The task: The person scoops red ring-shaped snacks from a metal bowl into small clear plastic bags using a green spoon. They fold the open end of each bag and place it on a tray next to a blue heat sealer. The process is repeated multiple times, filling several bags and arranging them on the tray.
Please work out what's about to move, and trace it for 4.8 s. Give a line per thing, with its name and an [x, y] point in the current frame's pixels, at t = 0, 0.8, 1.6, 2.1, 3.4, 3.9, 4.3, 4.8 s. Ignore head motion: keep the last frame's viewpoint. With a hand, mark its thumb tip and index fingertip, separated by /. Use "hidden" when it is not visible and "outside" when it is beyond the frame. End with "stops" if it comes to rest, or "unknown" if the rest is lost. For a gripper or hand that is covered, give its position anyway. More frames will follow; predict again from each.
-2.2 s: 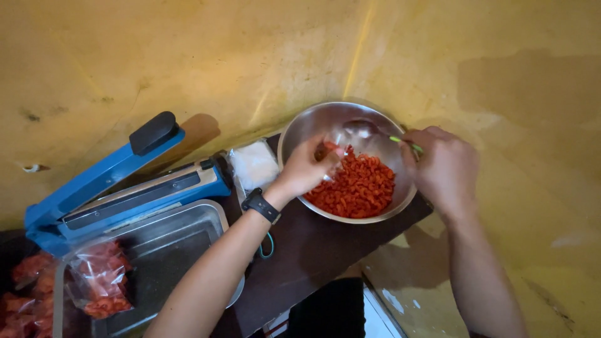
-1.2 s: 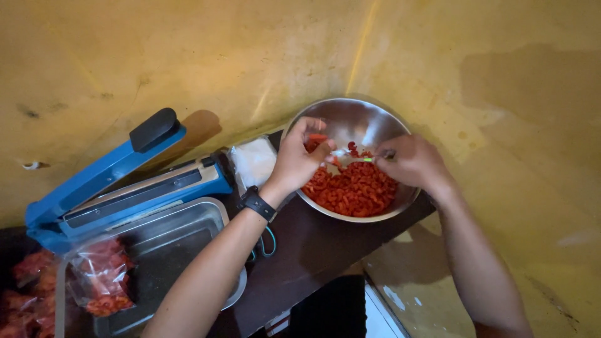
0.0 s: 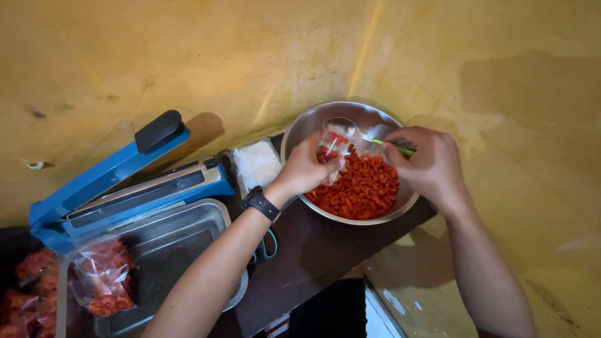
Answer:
green-handled metal spoon: [373, 140] [371, 155] [362, 139] [369, 137] [347, 174] stops
small clear bag of red snacks: [332, 148] [337, 154] [348, 161] [341, 151] [142, 212] [139, 233] [145, 238] [151, 236]
left hand: [350, 167]/[342, 153] [349, 165]/[347, 157] [353, 170]/[350, 168] [353, 164]/[345, 154] [141, 215]/[140, 210] [136, 245]/[125, 233] [132, 250]/[127, 235] [146, 244]/[134, 238]
right hand: [388, 145]/[384, 139] [382, 158]/[383, 154] [357, 152]/[358, 150] [368, 151]/[370, 147] [153, 201]/[151, 195] [160, 225]/[157, 218] [165, 224]/[164, 217] [166, 222]/[165, 214]

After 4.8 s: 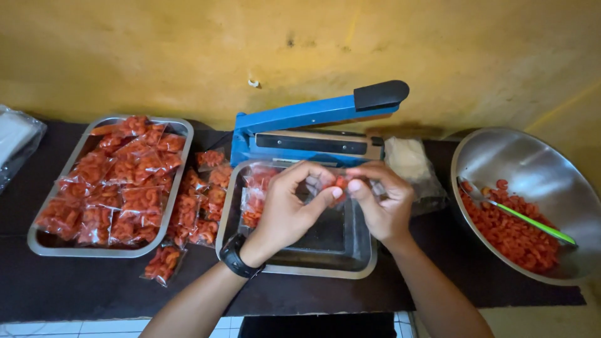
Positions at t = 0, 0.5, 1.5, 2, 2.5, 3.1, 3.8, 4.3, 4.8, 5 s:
small clear bag of red snacks: [339, 185] [331, 186] [330, 187] [327, 191] [337, 183] [334, 188] [335, 191] [336, 199] [331, 188] [334, 191]
left hand: [339, 190]/[334, 181] [342, 198]/[341, 189] [318, 175]/[313, 144] [328, 198]/[329, 163] [335, 192]/[339, 178] [329, 186]/[330, 185] [329, 184]/[325, 186] [336, 192]/[333, 192] [325, 177]/[323, 178] [334, 186]/[331, 186]
right hand: [352, 179]/[350, 171] [347, 179]/[342, 177] [339, 183]/[341, 178] [343, 183]/[339, 180] [352, 183]/[350, 182] [344, 186]/[341, 185] [343, 185]/[342, 185] [341, 188]/[340, 189] [339, 189]/[338, 188] [334, 190]/[333, 176]

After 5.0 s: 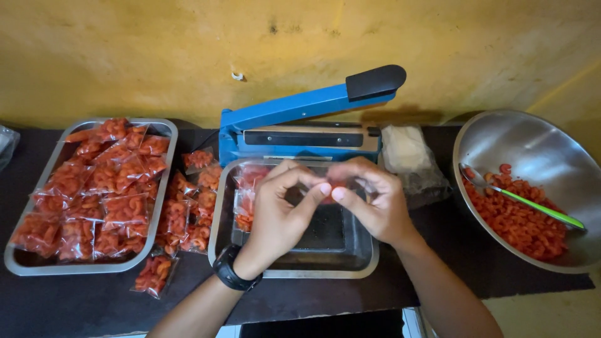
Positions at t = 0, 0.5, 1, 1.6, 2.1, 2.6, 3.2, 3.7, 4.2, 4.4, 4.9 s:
small clear bag of red snacks: [330, 190] [332, 178] [324, 170] [326, 176] [324, 179] [318, 186] [318, 198] [333, 188] [333, 187] [335, 186] [331, 191]
left hand: [329, 185]/[326, 185] [325, 185]/[326, 174] [320, 184]/[309, 146] [312, 176]/[314, 157] [322, 182]/[313, 176] [326, 186]/[327, 178] [320, 181]/[321, 175] [320, 187]/[332, 178] [318, 176]/[320, 171] [318, 174]/[319, 174] [311, 179]/[319, 183]
right hand: [330, 188]/[328, 173] [350, 181]/[343, 177] [347, 182]/[346, 178] [340, 182]/[341, 187] [340, 188]/[343, 190] [332, 187]/[328, 192] [326, 202]/[323, 204] [352, 181]/[345, 177] [352, 178]/[353, 175] [356, 173]/[355, 171] [354, 177]/[352, 181]

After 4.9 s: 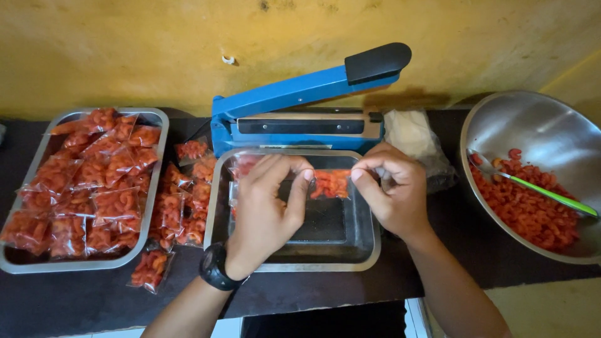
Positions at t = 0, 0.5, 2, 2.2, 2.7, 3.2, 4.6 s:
small clear bag of red snacks: [330, 183] [330, 180] [325, 167] [321, 167] [315, 170] [321, 179] [326, 178]
left hand: [307, 171]/[316, 174] [306, 169]/[312, 175] [320, 178]/[316, 167] [321, 179]/[305, 142] [314, 171]/[306, 153] [323, 177]/[317, 162] [321, 179]/[320, 157]
right hand: [353, 167]/[351, 171] [359, 164]/[354, 169] [337, 172]/[343, 150] [333, 176]/[329, 185] [330, 176]/[327, 191] [343, 187]/[333, 182] [330, 186]/[325, 187]

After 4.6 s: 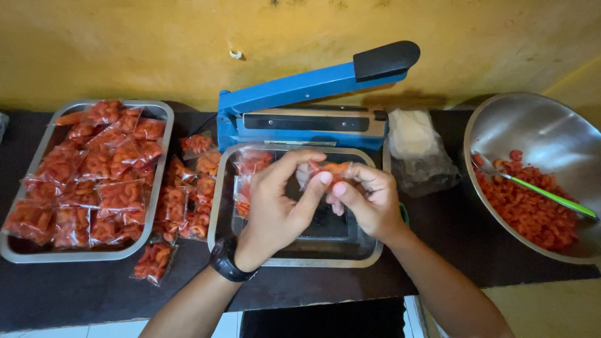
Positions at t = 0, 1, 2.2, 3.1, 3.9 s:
small clear bag of red snacks: [331, 174] [325, 167] [337, 175] [332, 186] [326, 162]
left hand: [327, 174]/[327, 152] [316, 172]/[310, 166] [313, 174]/[309, 164] [311, 170]/[316, 177] [301, 164]/[306, 159]
right hand: [334, 183]/[329, 184] [347, 180]/[338, 178] [358, 170]/[352, 160] [356, 167]/[351, 175] [335, 171]/[335, 160]

